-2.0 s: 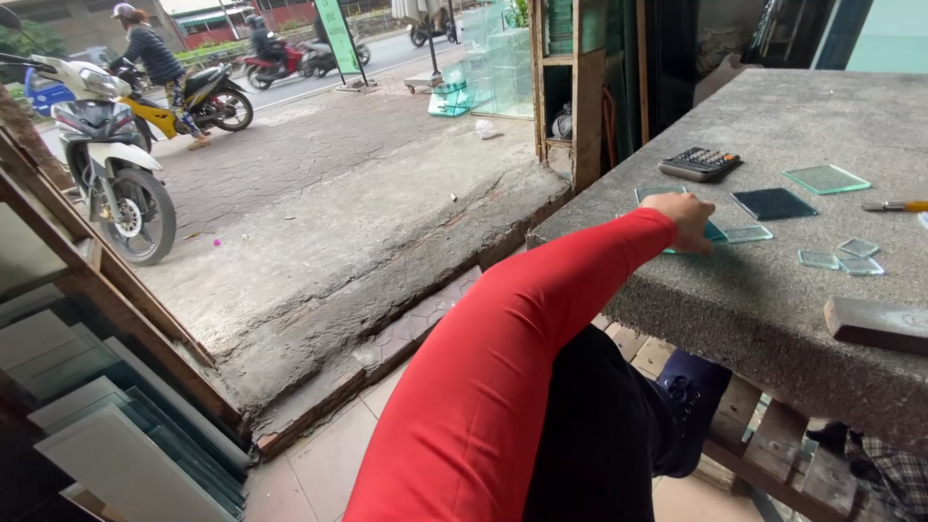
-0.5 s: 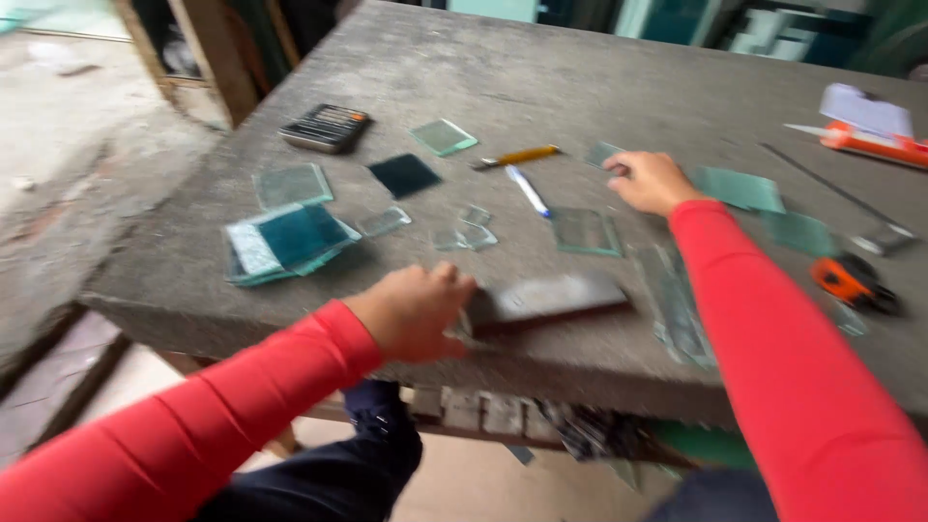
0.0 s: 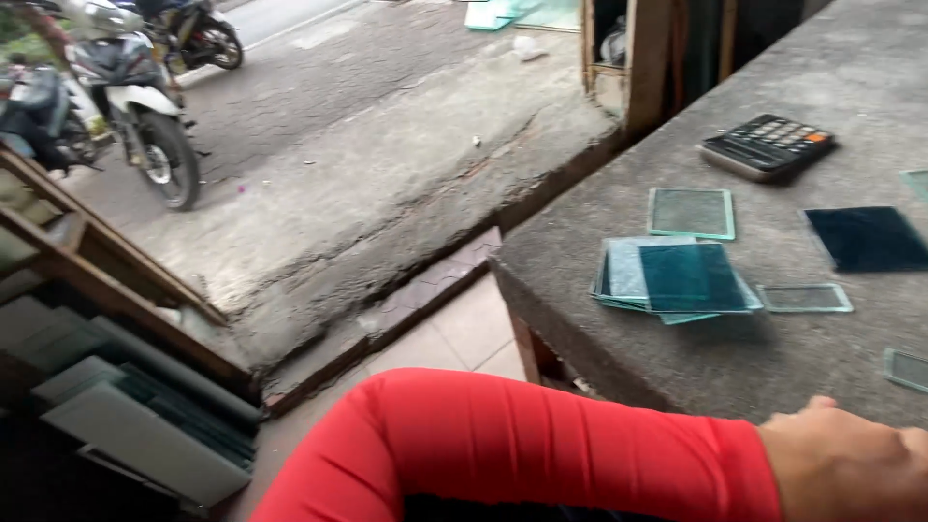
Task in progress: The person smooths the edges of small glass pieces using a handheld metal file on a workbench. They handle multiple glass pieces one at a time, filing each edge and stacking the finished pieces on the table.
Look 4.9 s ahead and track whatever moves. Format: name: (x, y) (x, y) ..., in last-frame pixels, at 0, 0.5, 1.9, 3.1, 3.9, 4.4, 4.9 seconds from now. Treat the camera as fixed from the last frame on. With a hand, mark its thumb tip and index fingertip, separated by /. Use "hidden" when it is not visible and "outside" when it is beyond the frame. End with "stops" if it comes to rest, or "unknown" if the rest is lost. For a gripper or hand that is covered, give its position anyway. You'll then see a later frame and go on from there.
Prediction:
left hand: (869, 461)/(864, 459) outside outside/(828, 502) outside/(823, 485) outside outside outside/(840, 490)

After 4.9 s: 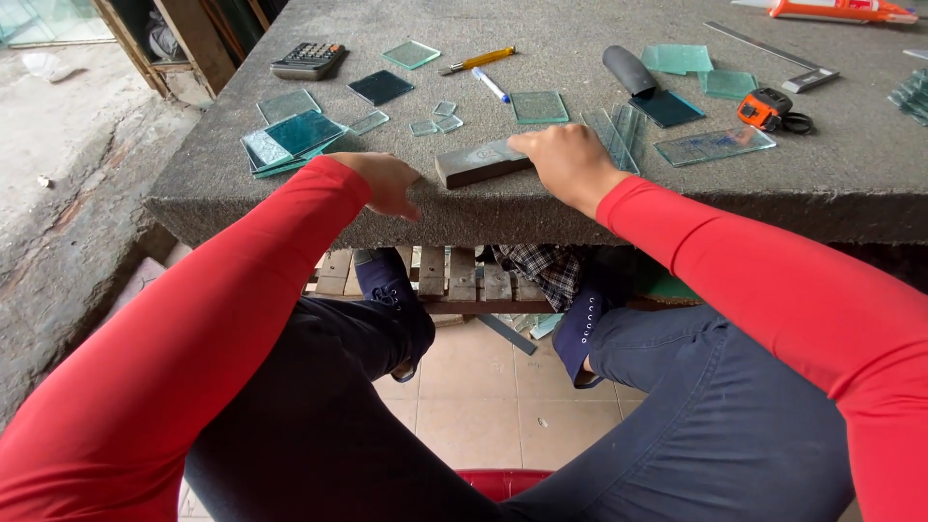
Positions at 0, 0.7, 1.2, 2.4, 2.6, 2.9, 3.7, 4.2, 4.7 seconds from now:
clear textured rectangular glass piece: (500, 149) (497, 118) (494, 143) (492, 142) (485, 122) (489, 137) (490, 154) (488, 151) (483, 128)
left hand: (424, 215)/(410, 185) (459, 165)/(447, 120) (481, 153)/(475, 135) (440, 184)/(423, 139) (466, 138)/(456, 124) (489, 144)/(471, 144) (433, 209)/(413, 195) (432, 213)/(410, 192) (466, 140)/(464, 120)
right hand: (526, 143)/(498, 149) (507, 135)/(491, 121) (509, 135)/(505, 133) (506, 133)/(478, 132) (504, 130)/(483, 110) (501, 132)/(492, 134) (514, 148)/(493, 153) (517, 141)/(494, 147) (503, 137)/(479, 129)

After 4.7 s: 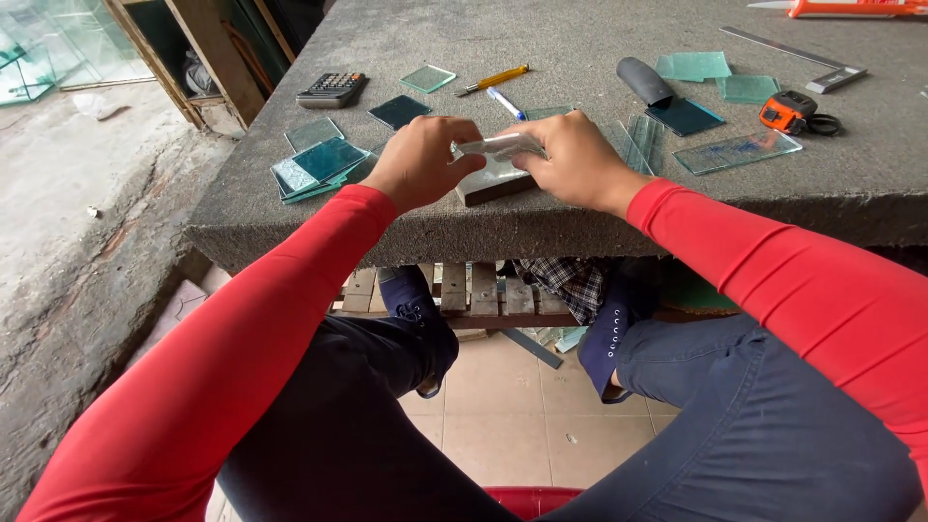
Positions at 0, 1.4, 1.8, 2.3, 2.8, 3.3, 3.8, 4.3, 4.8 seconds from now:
clear textured rectangular glass piece: (496, 148) (513, 164) (510, 175) (510, 170) (496, 162) (513, 168) (518, 168) (527, 168) (499, 165)
left hand: (480, 160)/(477, 141) (451, 218)/(432, 173) (447, 223)/(429, 178) (454, 210)/(439, 143) (481, 170)/(474, 171) (458, 183)/(453, 176) (450, 229)/(433, 211) (450, 222)/(437, 199) (469, 170)/(468, 177)
right hand: (515, 156)/(492, 149) (506, 180)/(503, 183) (525, 184)/(522, 180) (528, 167)/(506, 169) (512, 164)/(507, 168) (545, 155)/(531, 146) (527, 175)/(518, 172) (540, 172)/(548, 175) (518, 170)/(493, 153)

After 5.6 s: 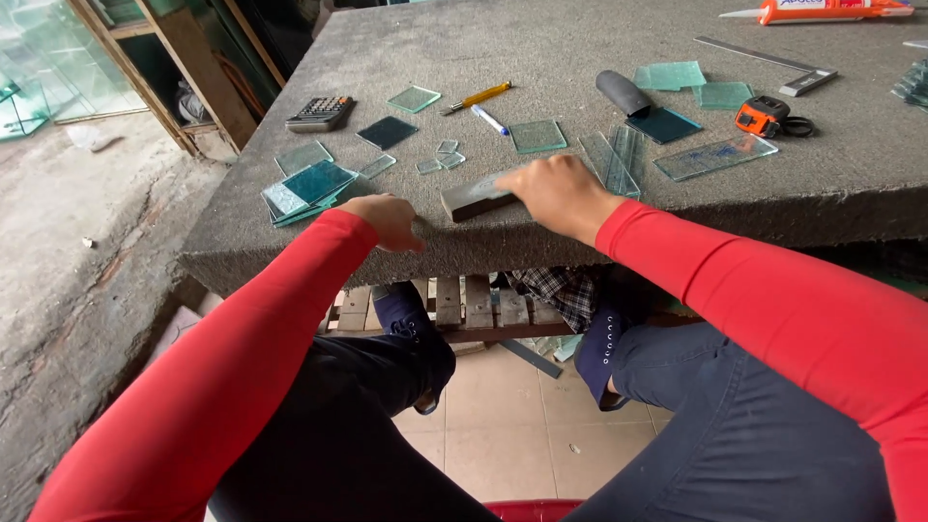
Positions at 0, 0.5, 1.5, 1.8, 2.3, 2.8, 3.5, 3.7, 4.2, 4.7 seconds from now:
clear textured rectangular glass piece: (493, 184) (516, 178) (480, 182) (488, 183) (493, 186) (483, 192) (464, 188) (469, 184) (470, 196) (492, 185)
left hand: (431, 242)/(416, 232) (438, 249)/(412, 233) (483, 182)/(472, 188) (448, 214)/(446, 192) (447, 251)/(429, 230) (445, 251)/(427, 229) (464, 189)/(459, 176) (462, 181)/(456, 185) (480, 177)/(468, 191) (448, 238)/(438, 237)
right hand: (511, 174)/(508, 180) (535, 178)/(529, 180) (505, 170)/(510, 173) (517, 167)/(512, 170) (513, 185)/(499, 185) (511, 187)/(492, 187) (509, 179)/(484, 170) (510, 178)/(486, 167) (565, 171)/(521, 165) (579, 174)/(531, 166)

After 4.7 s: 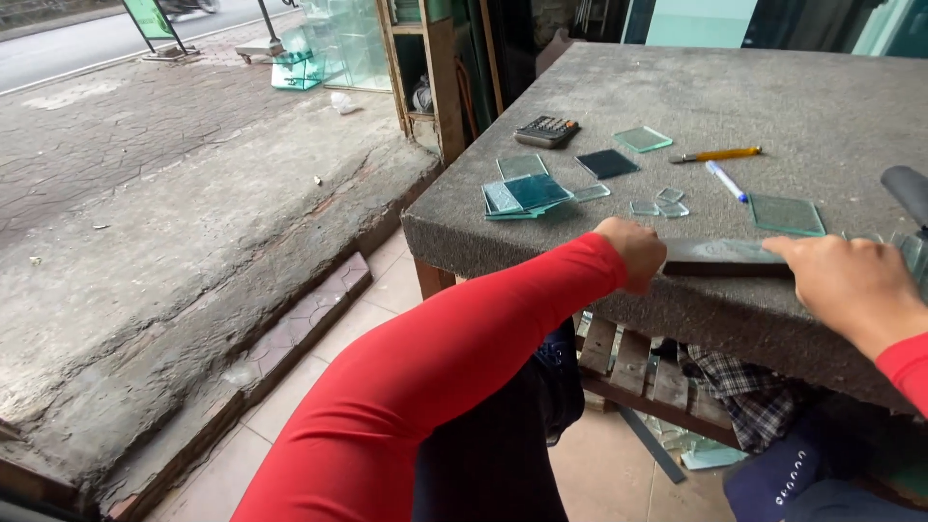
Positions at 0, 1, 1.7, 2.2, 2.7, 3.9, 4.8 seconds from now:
clear textured rectangular glass piece: (747, 249) (737, 244) (734, 228) (555, 178) (543, 181) (526, 192) (526, 192)
left hand: (642, 284)/(631, 279) (648, 292)/(626, 276) (717, 235)/(730, 212) (559, 154)/(554, 172) (546, 210)/(519, 208) (809, 239)/(804, 204) (788, 245)/(778, 187)
right hand: (832, 269)/(764, 241) (784, 252)/(761, 256) (785, 236)/(768, 221) (888, 270)/(861, 259) (917, 285)/(888, 277) outside/(903, 412) outside/(896, 450)

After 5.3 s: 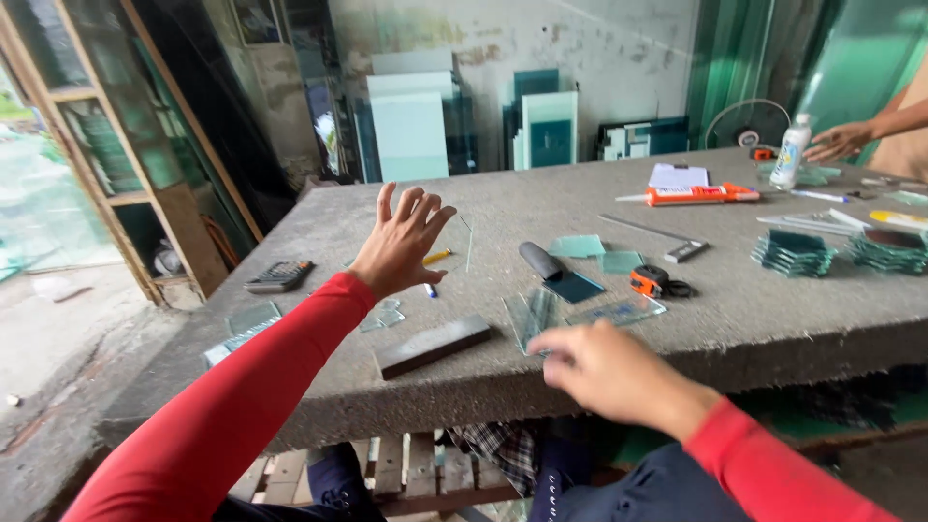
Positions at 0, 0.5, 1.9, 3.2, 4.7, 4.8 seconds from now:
clear greenish square glass piece: (447, 244) (419, 301) (432, 309) (441, 310) (425, 336) (427, 333)
left hand: (439, 278)/(450, 211) (410, 341)/(408, 265) (408, 357)/(407, 278) (412, 351)/(413, 277) (360, 394)/(361, 370) (361, 398)/(362, 373)
right hand: (545, 369)/(530, 356) (421, 303)/(425, 291) (460, 317)/(459, 316) (469, 311)/(463, 304) (456, 336)/(424, 339) (457, 331)/(428, 335)

